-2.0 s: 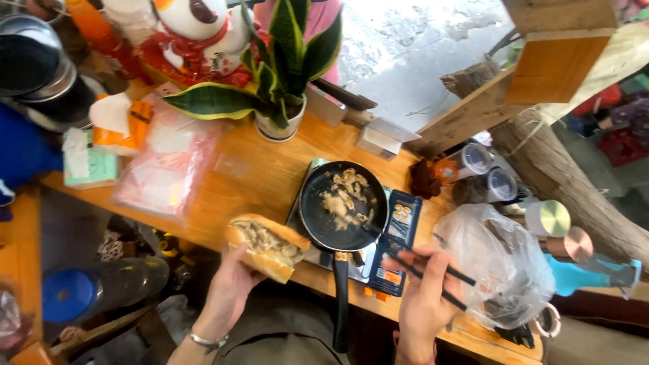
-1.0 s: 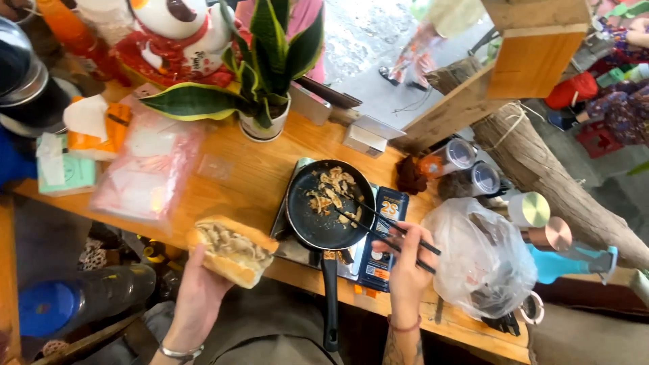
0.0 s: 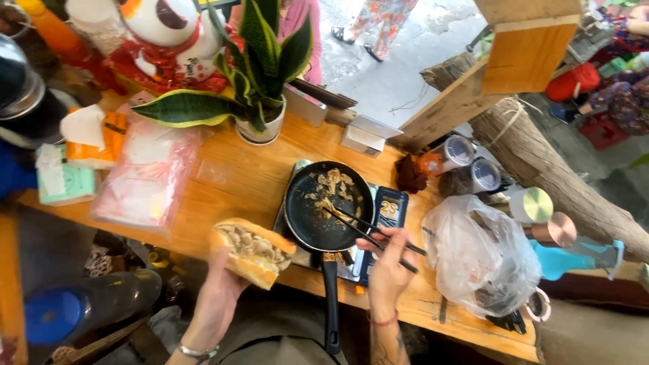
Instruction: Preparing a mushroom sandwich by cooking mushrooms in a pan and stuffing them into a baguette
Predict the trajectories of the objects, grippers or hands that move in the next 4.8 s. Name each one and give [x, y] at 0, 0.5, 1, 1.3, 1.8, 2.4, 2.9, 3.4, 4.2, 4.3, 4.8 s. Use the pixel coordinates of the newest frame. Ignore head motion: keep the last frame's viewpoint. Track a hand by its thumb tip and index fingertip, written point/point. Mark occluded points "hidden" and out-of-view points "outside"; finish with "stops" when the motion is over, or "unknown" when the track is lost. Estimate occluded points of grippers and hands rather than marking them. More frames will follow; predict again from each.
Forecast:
split baguette: [253, 251] [251, 247] [241, 250] [244, 250] [239, 248] [238, 251] [225, 251] [249, 251] [237, 246] [236, 245] [244, 249]
pair of black chopsticks: [375, 236] [336, 274] [328, 277] [325, 275] [331, 290] [319, 291] [389, 243] [368, 277] [406, 249] [394, 250] [378, 252]
left hand: [222, 250]/[233, 233] [222, 245]/[235, 227] [217, 255]/[231, 231] [239, 274]/[235, 239] [227, 270]/[236, 237] [230, 274]/[235, 241] [224, 274]/[219, 235] [240, 268]/[233, 236] [231, 265]/[226, 229] [233, 266]/[226, 229] [241, 270]/[231, 237]
right hand: [403, 233]/[383, 234] [362, 266]/[341, 270] [365, 271]/[341, 272] [360, 263]/[338, 269] [362, 288]/[338, 285] [350, 290]/[325, 293] [402, 233]/[388, 235] [389, 267]/[365, 270] [419, 243]/[404, 242] [398, 239]/[390, 236] [404, 248]/[385, 246]

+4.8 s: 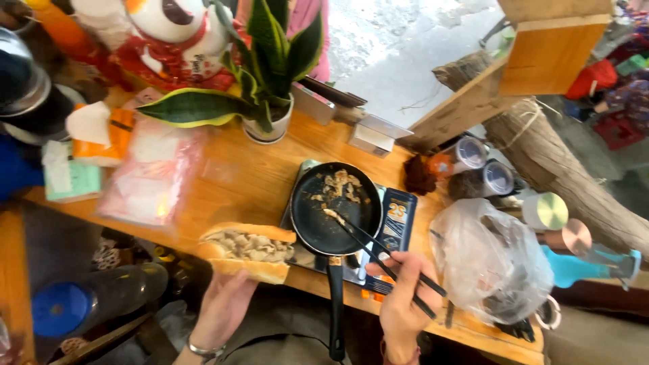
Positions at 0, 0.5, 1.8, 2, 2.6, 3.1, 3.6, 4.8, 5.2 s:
split baguette: [248, 251] [247, 256] [243, 259] [242, 258] [244, 258] [241, 260] [231, 261] [237, 262] [238, 259]
pair of black chopsticks: [385, 260] [370, 223] [384, 236] [370, 257] [388, 224] [387, 221] [369, 273] [362, 254] [352, 260]
cooked mushroom slices: [341, 187] [334, 188] [317, 228] stops
left hand: [245, 273]/[236, 239] [244, 275]/[233, 238] [240, 277]/[231, 240] [239, 277]/[229, 240] [241, 276]/[229, 238] [237, 278]/[227, 241] [228, 280]/[219, 243] [232, 282]/[223, 245] [234, 277]/[224, 242]
right hand: [413, 257]/[393, 254] [371, 213]/[362, 215] [384, 231]/[374, 233] [372, 245]/[364, 244] [389, 224]/[382, 222] [386, 217]/[379, 218] [384, 267]/[370, 271] [382, 250]/[360, 249] [367, 259]/[348, 257]

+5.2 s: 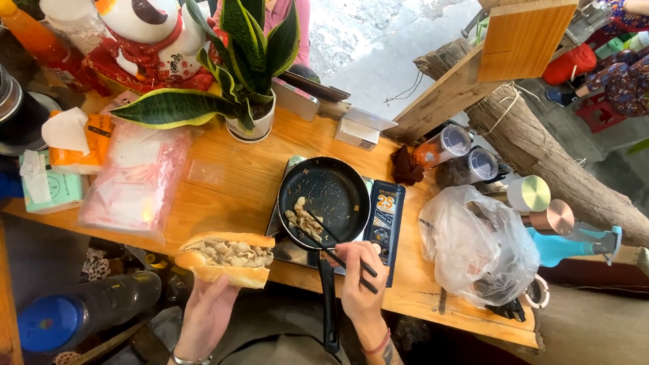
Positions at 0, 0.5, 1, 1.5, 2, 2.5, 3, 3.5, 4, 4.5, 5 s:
split baguette: [227, 259] [236, 251] [238, 246] [237, 252] [241, 257] [229, 249] [220, 255] [219, 257] [221, 258] [228, 258] [242, 255]
pair of black chopsticks: [340, 251] [358, 257] [362, 283] [303, 277] [311, 270] [364, 284] [370, 241] [372, 240] [363, 242] [337, 245] [306, 278]
cooked mushroom slices: [305, 220] [309, 218] [270, 236] [241, 247] [240, 251] [232, 244] [225, 251] [224, 253] [225, 253] [234, 254] [244, 251]
left hand: [224, 277]/[213, 243] [229, 264]/[219, 233] [242, 256]/[229, 231] [235, 267]/[233, 235] [237, 284]/[236, 250] [227, 273]/[223, 235] [221, 277]/[217, 240] [220, 278]/[212, 239] [222, 279]/[213, 242] [231, 280]/[218, 244] [242, 276]/[235, 242]
right hand: [355, 249]/[336, 249] [380, 255]/[353, 258] [393, 282]/[359, 283] [330, 273]/[306, 282] [351, 258]/[329, 270] [392, 278]/[363, 282] [394, 238]/[374, 242] [396, 237]/[376, 239] [387, 239]/[367, 242] [357, 238]/[339, 245] [340, 274]/[315, 279]

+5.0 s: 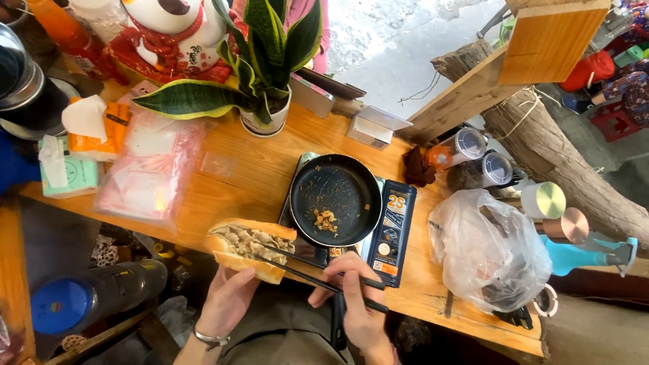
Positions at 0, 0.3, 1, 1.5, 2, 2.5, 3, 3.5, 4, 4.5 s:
split baguette: [253, 248] [244, 248] [247, 248] [228, 244] [233, 238] [252, 235] [296, 216] [302, 208] [302, 212] [301, 220]
pair of black chopsticks: [319, 275] [393, 259] [351, 285] [449, 304] hidden hidden hidden hidden hidden hidden
black frying pan: [336, 201] [336, 201] [336, 201] [336, 201] [332, 199] [360, 186] [371, 185] [360, 179] [366, 188] [337, 189]
cooked mushroom slices: [255, 244] [248, 244] [251, 244] [231, 240] [236, 233] [256, 230] [300, 210] [310, 200] [310, 204] [309, 210]
left hand: [253, 270]/[246, 236] [244, 270]/[236, 236] [247, 269]/[242, 238] [228, 265]/[218, 228] [227, 252]/[219, 222] [246, 250]/[242, 214] [289, 232]/[280, 191] [301, 225]/[291, 186] [300, 229]/[293, 190] [301, 229]/[290, 202]
right hand: [353, 272]/[328, 276] [414, 247]/[391, 246] [369, 271]/[344, 271] [472, 304]/[436, 302] [325, 292]/[335, 300] [360, 288]/[353, 306] [388, 286]/[401, 300] [396, 282]/[408, 290] [398, 285]/[415, 307] [394, 277]/[413, 295]

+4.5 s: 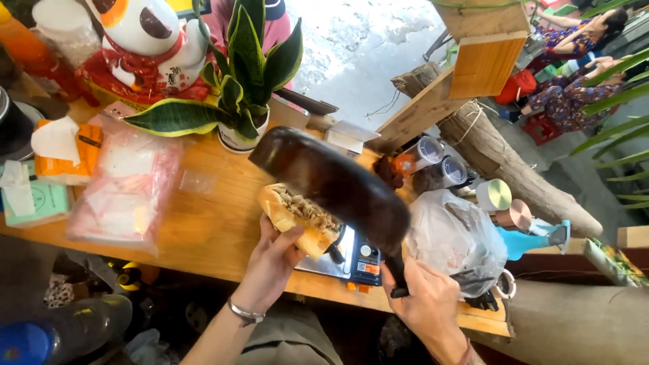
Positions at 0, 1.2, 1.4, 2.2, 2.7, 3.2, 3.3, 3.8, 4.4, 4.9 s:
split baguette: [298, 219] [279, 227] [249, 241] [239, 260] [262, 262] [265, 269] [263, 268] [252, 263] [238, 255] [238, 261]
pair of black chopsticks: hidden hidden hidden [417, 289] [372, 307] [356, 283] [359, 282] [346, 282] [327, 280] [318, 279]
black frying pan: [331, 189] [380, 158] [368, 178] [324, 198] stops
cooked mushroom slices: [305, 210] [280, 219] [253, 235] [241, 254] [264, 257] [266, 263] [265, 262] [254, 258] [238, 251] [237, 258]
left hand: [300, 227]/[286, 204] [280, 243]/[265, 203] [245, 256]/[235, 222] [230, 274]/[216, 238] [252, 273]/[240, 237] [254, 278]/[262, 241] [250, 280]/[257, 245] [239, 283]/[247, 247] [228, 278]/[229, 237] [228, 289]/[234, 251]
right hand: [386, 263]/[403, 277] [390, 266]/[398, 291] [379, 262]/[373, 287] [419, 264]/[395, 281] [437, 289]/[388, 314] [411, 264]/[372, 287] [414, 265]/[375, 286] [416, 291]/[362, 297] [389, 291]/[342, 304] [377, 281]/[340, 297]

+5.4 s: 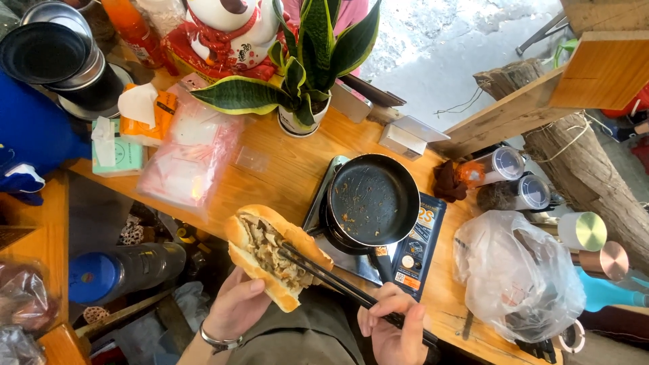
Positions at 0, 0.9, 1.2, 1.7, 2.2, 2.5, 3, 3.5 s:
split baguette: [276, 254] [279, 255] [274, 248] [269, 251] [267, 251] [263, 251] [256, 250] [236, 239]
pair of black chopsticks: [357, 294] [334, 301] [320, 304] [342, 301] [308, 307] [299, 313] [295, 315] [326, 305]
cooked mushroom slices: [276, 251] [280, 250] [277, 242] [271, 244] [266, 238] [265, 238] hidden hidden
left hand: [262, 282]/[273, 238] [262, 277]/[276, 240] [259, 267]/[267, 232] [255, 272]/[265, 240] [244, 265]/[266, 232] [232, 266]/[272, 228] [246, 252]/[265, 231] [225, 232]/[245, 217]
right hand: [421, 307]/[374, 317] [382, 327]/[339, 323] [354, 332]/[323, 333] [387, 325]/[346, 341] [324, 333]/[310, 340] [316, 349]/[300, 350] [309, 357]/[295, 345] [375, 358]/[339, 344]

